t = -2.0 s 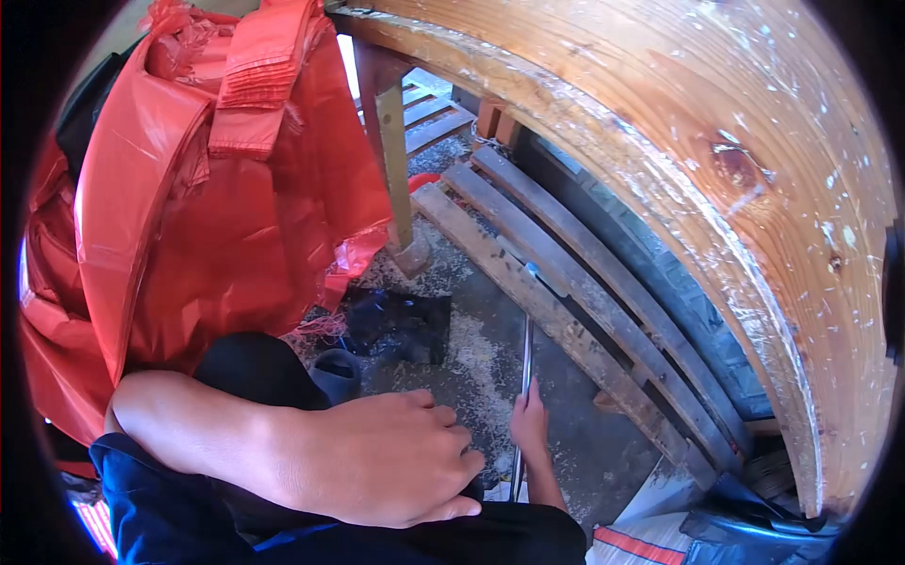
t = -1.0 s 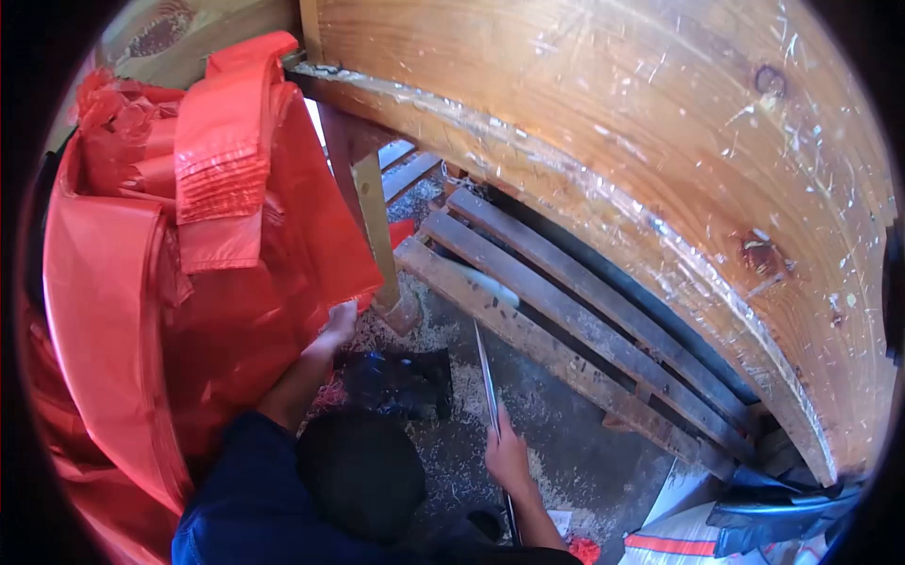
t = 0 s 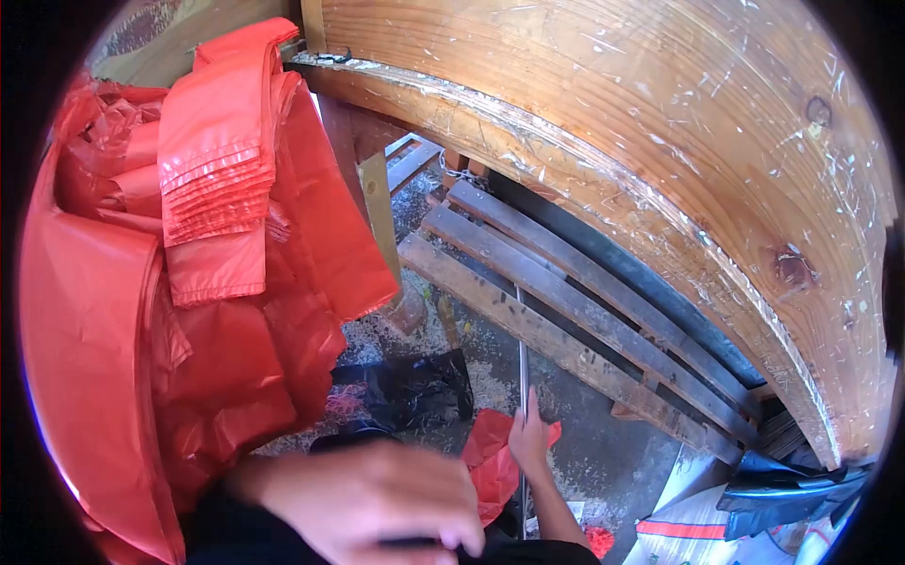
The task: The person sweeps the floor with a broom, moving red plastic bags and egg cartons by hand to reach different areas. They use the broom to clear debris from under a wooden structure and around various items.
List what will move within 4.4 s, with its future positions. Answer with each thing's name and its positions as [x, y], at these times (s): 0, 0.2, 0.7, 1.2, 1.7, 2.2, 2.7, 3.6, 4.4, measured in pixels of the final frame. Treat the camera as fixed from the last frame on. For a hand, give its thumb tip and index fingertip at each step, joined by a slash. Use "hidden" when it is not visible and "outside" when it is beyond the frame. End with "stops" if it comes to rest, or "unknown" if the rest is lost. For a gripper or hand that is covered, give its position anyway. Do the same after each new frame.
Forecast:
broom with metal handle and white head: [523, 370] [515, 356] [518, 364] [468, 344] [470, 350] [471, 350] [448, 308] [462, 315] [466, 345]
left hand: [446, 555]/[468, 542] outside/[485, 564] outside/[480, 560] outside/[474, 562] [436, 564]/[455, 549] [400, 548]/[418, 536] [387, 539]/[397, 526] [398, 526]/[415, 516] [407, 529]/[430, 517]
right hand: [519, 411]/[535, 385] [512, 366]/[529, 345] [516, 390]/[532, 364] [467, 359]/[479, 333] [468, 387]/[480, 360] [470, 394]/[486, 364] [447, 323]/[455, 301] [467, 334]/[470, 311] [487, 389]/[489, 363]

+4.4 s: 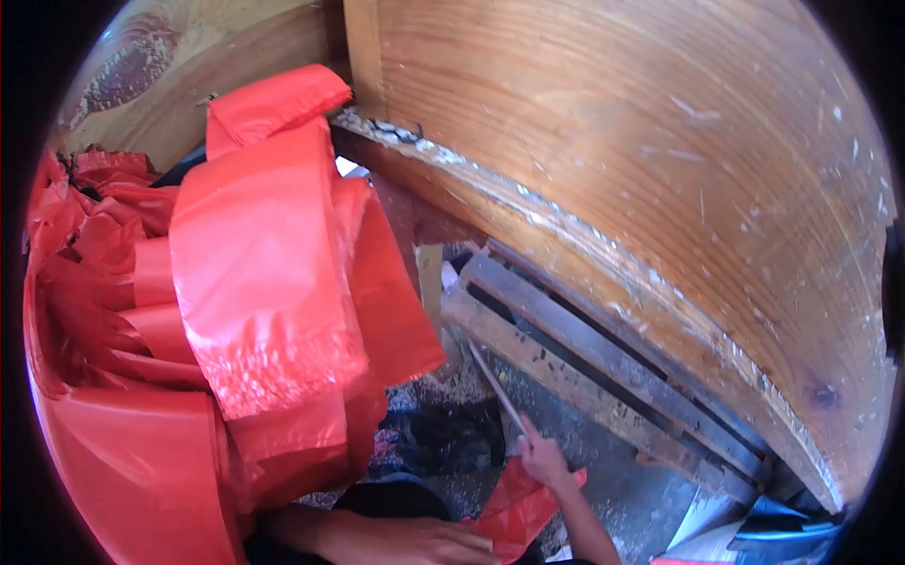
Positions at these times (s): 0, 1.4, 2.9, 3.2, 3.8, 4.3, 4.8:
broom with metal handle and white head: [503, 398] [570, 395] [605, 357] [564, 365] [566, 365] [567, 398] [545, 487]
left hand: outside [349, 361]/[327, 341] [387, 384]/[362, 342] [383, 382]/[358, 339] [386, 383]/[364, 340] [378, 370]/[359, 338] [377, 365]/[355, 333]
right hand: [522, 442]/[524, 416] [603, 457]/[599, 436] [655, 404]/[646, 390] [584, 387]/[582, 370] [588, 384]/[587, 360] [604, 461]/[608, 437] [586, 556]/[580, 564]

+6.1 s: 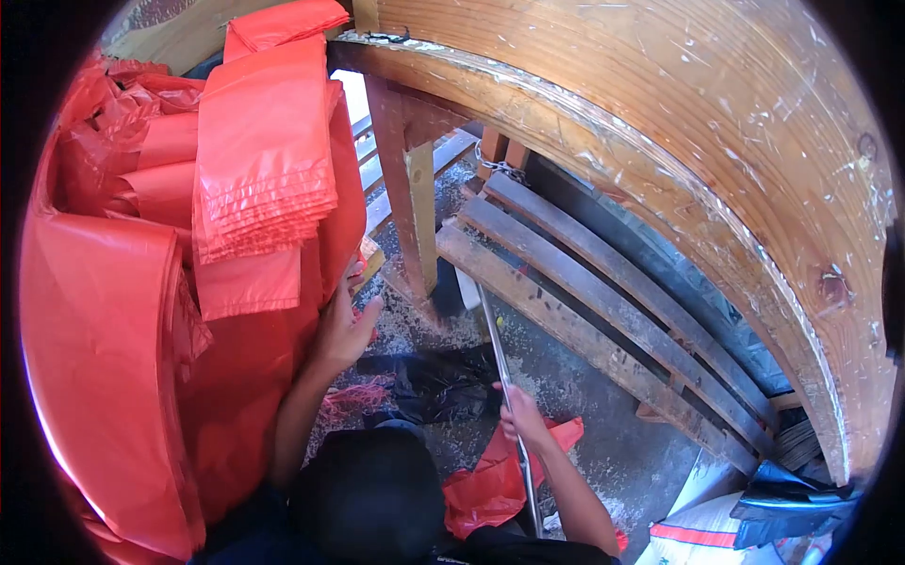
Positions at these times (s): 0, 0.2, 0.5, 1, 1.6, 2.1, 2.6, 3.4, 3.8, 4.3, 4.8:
broom with metal handle and white head: [502, 367] [494, 361] [518, 392] [527, 423] [481, 449] [512, 446] [452, 426] [456, 437] [449, 411] [537, 451] [550, 379]
left hand: [374, 302]/[355, 259] [376, 300]/[358, 258] [374, 300]/[356, 257] [444, 349]/[425, 326] [374, 397]/[373, 401] [402, 330]/[418, 334] [378, 320]/[387, 327] [417, 378]/[425, 379] [404, 343]/[410, 345] [485, 427]/[487, 443] [409, 513]/[454, 488]
right hand: [510, 386]/[495, 389] [499, 362]/[483, 366] [541, 438]/[522, 445] [561, 488]/[539, 492] [545, 510]/[532, 513] [566, 518]/[564, 489] [487, 486]/[488, 451] [492, 494]/[490, 459] [477, 457]/[476, 424] [582, 534]/[589, 530] [568, 439]/[575, 438]

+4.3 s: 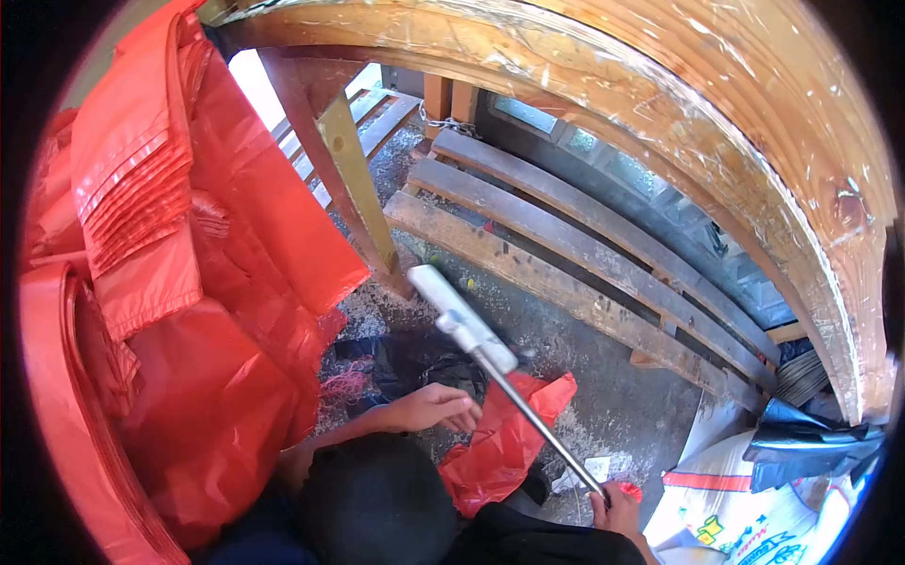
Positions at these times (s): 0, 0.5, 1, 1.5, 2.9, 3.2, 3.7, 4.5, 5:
broom with metal handle and white head: [530, 417] [533, 338] [496, 330] [500, 325] [558, 419] [595, 365] [558, 405] [543, 422] [540, 394]
loose red plastic bag: [502, 441] [502, 441] [502, 441] [502, 441] [502, 441] [502, 441] [502, 441] [524, 453] [552, 464]
black plastic bag: [427, 367] [427, 367] [427, 367] [427, 367] [427, 367] [427, 367] [427, 367] [439, 395] [457, 395]
left hand: [467, 402]/[473, 417] [354, 537]/[400, 506] outside outside/[503, 557] [498, 556]/[515, 548] outside/[514, 563] outside [494, 525]/[509, 522] [513, 485]/[522, 477]
right hand: [592, 498]/[598, 493] [561, 399]/[568, 397] [532, 371]/[541, 368] [533, 370]/[539, 374] [625, 486]/[634, 483] [620, 434]/[629, 437] [612, 469]/[615, 472] [610, 470]/[615, 475] [600, 450]/[605, 452]

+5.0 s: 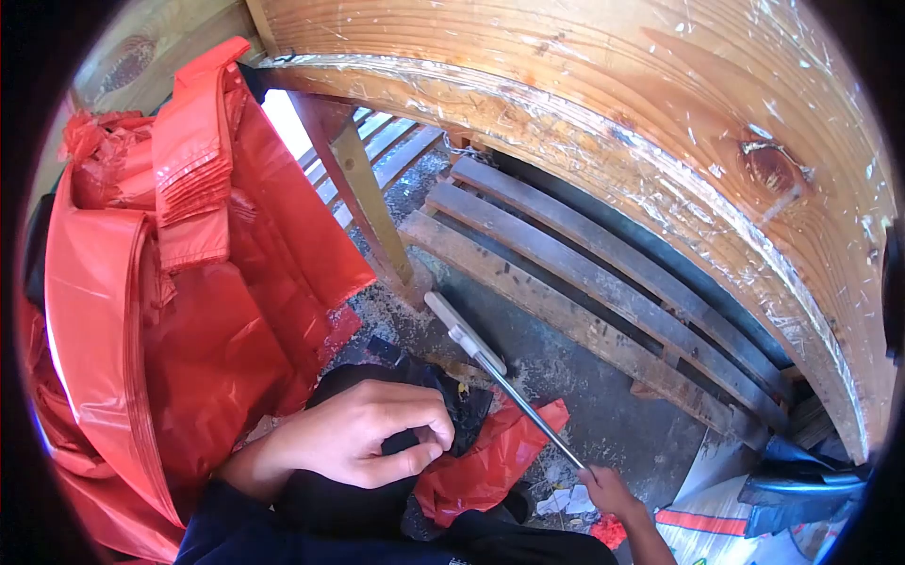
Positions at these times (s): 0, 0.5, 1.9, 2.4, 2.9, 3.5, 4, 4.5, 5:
broom with metal handle and white head: [530, 411] [543, 401] [522, 445] [521, 448] [512, 434] [545, 378] [487, 331] [520, 338] [500, 331]
loose red plastic bag: [488, 459] [488, 459] [508, 433] [499, 458] stops
left hand: [435, 451]/[443, 445] [470, 347]/[489, 310] [472, 397]/[464, 359] [473, 400]/[467, 364] [462, 376]/[458, 333] [273, 515]/[316, 518] [287, 523]/[328, 519] [278, 494]/[312, 499] [289, 492]/[319, 499]
right hand: [583, 473]/[589, 477] [598, 486]/[596, 505] [591, 525]/[590, 531] [589, 521]/[582, 533] [568, 517]/[561, 538] [579, 436]/[579, 466] [500, 351]/[510, 374] [538, 366]/[532, 396] [513, 362]/[514, 392]

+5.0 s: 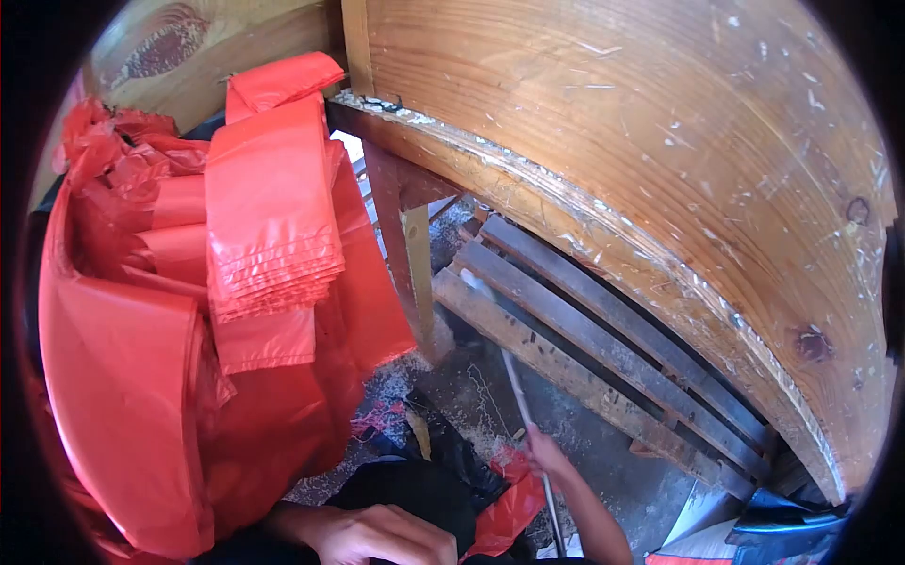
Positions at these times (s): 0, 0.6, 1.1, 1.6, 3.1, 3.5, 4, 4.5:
broom with metal handle and white head: [519, 395] [569, 419] [516, 391] [520, 410] [594, 535] outside [569, 535] outside
loose red plastic bag: [511, 506] [511, 506] [511, 506] [511, 506] [511, 506] [511, 506] [511, 506] outside
black plastic bag: [460, 455] [460, 455] [460, 455] [460, 455] [460, 455] [460, 455] [460, 455] [443, 525]
left hand: outside outside outside outside outside/[623, 543] unknown
right hand: [530, 425]/[529, 452] [578, 463]/[570, 489] [527, 413]/[519, 437] [533, 442]/[522, 466] [593, 542]/[585, 541] outside [564, 534]/[551, 535] outside

